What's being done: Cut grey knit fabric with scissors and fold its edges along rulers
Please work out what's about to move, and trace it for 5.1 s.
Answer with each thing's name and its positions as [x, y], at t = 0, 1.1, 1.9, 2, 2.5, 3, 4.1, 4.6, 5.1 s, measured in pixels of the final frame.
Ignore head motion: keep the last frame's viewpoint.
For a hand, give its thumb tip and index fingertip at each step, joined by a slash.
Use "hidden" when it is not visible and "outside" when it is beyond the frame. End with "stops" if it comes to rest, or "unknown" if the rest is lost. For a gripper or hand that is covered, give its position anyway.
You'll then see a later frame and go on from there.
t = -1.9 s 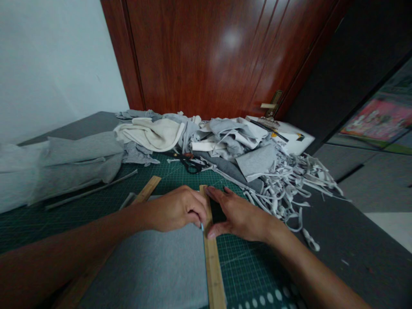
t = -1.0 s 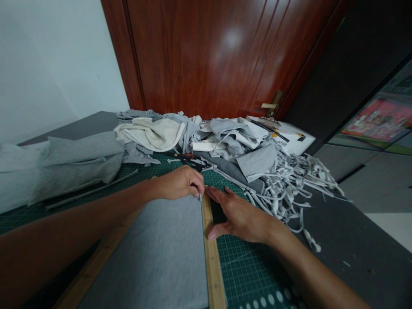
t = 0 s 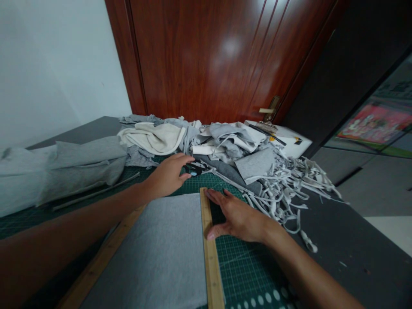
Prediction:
grey knit fabric panel: [164, 245] [153, 278] outside outside outside outside outside outside outside
wooden ruler: [210, 251] [222, 277] [243, 258] stops
wooden ruler: [114, 242] [97, 260] [77, 246] [96, 230] [121, 222] [125, 237] [110, 269] [102, 287] [120, 261]
left hand: [189, 174]/[196, 164] [132, 252]/[152, 229] [142, 233]/[167, 233] [146, 233]/[168, 237] [154, 211]/[179, 206] [163, 215]/[178, 214] unknown
right hand: [204, 244]/[199, 191] [213, 230]/[210, 196] [192, 254]/[166, 231] [183, 267]/[168, 256] outside/[170, 297] outside/[134, 271] outside/[145, 216] outside/[153, 208] outside/[156, 206]

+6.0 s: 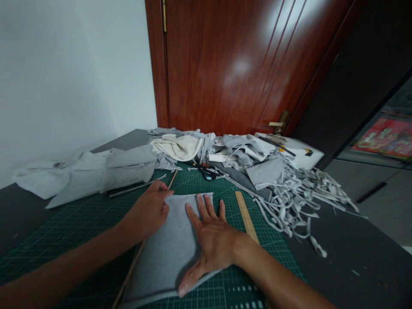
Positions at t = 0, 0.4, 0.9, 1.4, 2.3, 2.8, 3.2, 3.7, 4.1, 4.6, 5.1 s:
grey knit fabric panel: [173, 243] [173, 243] [173, 243] [186, 243] [186, 227] [188, 226] [188, 224] [185, 218] [183, 219] [184, 218] [184, 222]
wooden ruler: [147, 233] [144, 228] [161, 206] stops
left hand: [165, 204]/[175, 198] [174, 210]/[189, 198] [199, 209]/[207, 198] [210, 223]/[209, 197] [188, 200]/[202, 196] [204, 189]/[208, 197] [207, 195]/[217, 201] [213, 225]/[223, 209] [212, 212]/[217, 197] [214, 216]/[216, 194] [218, 227]/[215, 188]
right hand: outside/[187, 203] [177, 308]/[187, 203] [174, 287]/[198, 218] [207, 277]/[209, 282] [213, 267]/[210, 285] [206, 272]/[207, 286] [199, 271]/[201, 287] [202, 269]/[203, 279] [206, 257]/[204, 263] [199, 284]/[201, 269] [213, 279]/[207, 259]

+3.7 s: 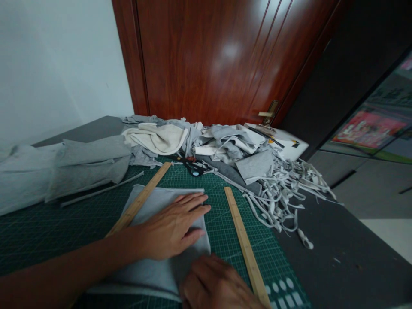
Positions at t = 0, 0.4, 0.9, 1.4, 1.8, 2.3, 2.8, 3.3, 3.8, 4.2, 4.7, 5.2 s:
wooden ruler: [244, 241] [244, 241] [244, 241] [244, 241] [241, 240] [242, 240] [240, 220] [250, 237] [213, 239] [218, 238] [219, 236] [238, 235]
left hand: [199, 231]/[212, 211] [199, 216]/[205, 197] [201, 220]/[204, 193] [206, 232]/[202, 186] [207, 243]/[202, 186] [207, 249]/[202, 187] [210, 249]/[203, 187] [218, 255]/[207, 190] [208, 251]/[212, 194] [209, 251]/[206, 192] [198, 220]/[208, 198] [205, 232]/[201, 185]
right hand: [187, 286]/[188, 299] [192, 272]/[189, 281] [183, 307]/[185, 287] [200, 300]/[193, 274] [240, 239]/[239, 226] [246, 235]/[241, 232] [247, 230]/[240, 223] [237, 205]/[231, 196] [205, 208]/[210, 190] [213, 220]/[204, 207] [212, 219]/[204, 210] [227, 209]/[218, 195]

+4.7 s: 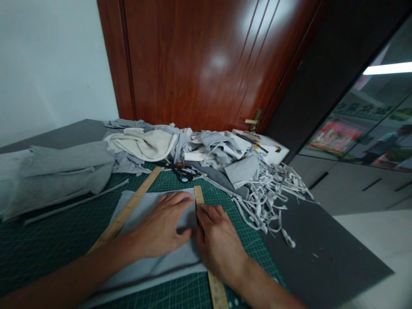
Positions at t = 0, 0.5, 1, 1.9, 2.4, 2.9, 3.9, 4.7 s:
wooden ruler: [208, 245] [227, 242] [190, 240] [196, 240] [199, 242] [200, 242] [203, 242] [204, 244]
left hand: [187, 229]/[197, 206] [194, 241]/[191, 192] [190, 236]/[197, 198] [191, 250]/[188, 193] [192, 258]/[192, 192] [193, 259]/[190, 193] [190, 256]/[193, 202] [171, 286]/[199, 268]
right hand: [201, 227]/[193, 218] [216, 216]/[207, 202] [190, 199]/[193, 192] [196, 229]/[185, 216] [197, 223]/[187, 208] [197, 220]/[188, 205] [196, 215]/[189, 203] [192, 223]/[191, 204]

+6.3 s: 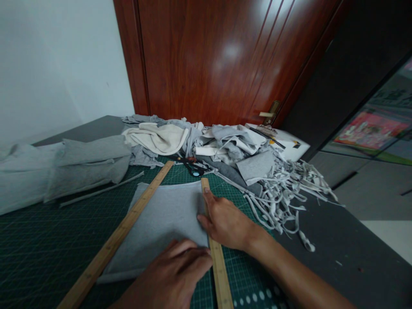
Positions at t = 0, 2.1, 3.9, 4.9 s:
wooden ruler: [216, 240] [214, 237] [216, 230] [218, 235]
left hand: [184, 283]/[216, 274] [195, 290]/[208, 295] [202, 258]/[209, 240] [202, 270]/[217, 230]
right hand: [201, 216]/[202, 196] [204, 203]/[204, 200] [213, 272]/[205, 263] unknown

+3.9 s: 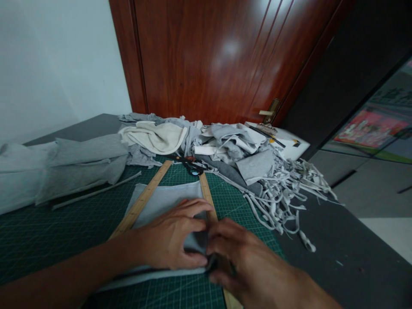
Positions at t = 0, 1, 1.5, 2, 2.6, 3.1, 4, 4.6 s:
wooden ruler: [216, 232] [218, 237] [219, 239] [218, 239] [218, 237] [219, 237] [216, 241] [215, 242]
left hand: [201, 261]/[209, 242] [201, 273]/[217, 231] [208, 301]/[216, 232] [210, 303]/[218, 229] [208, 301]/[217, 223] [207, 295]/[216, 221] [206, 306]/[214, 222] outside/[215, 219]

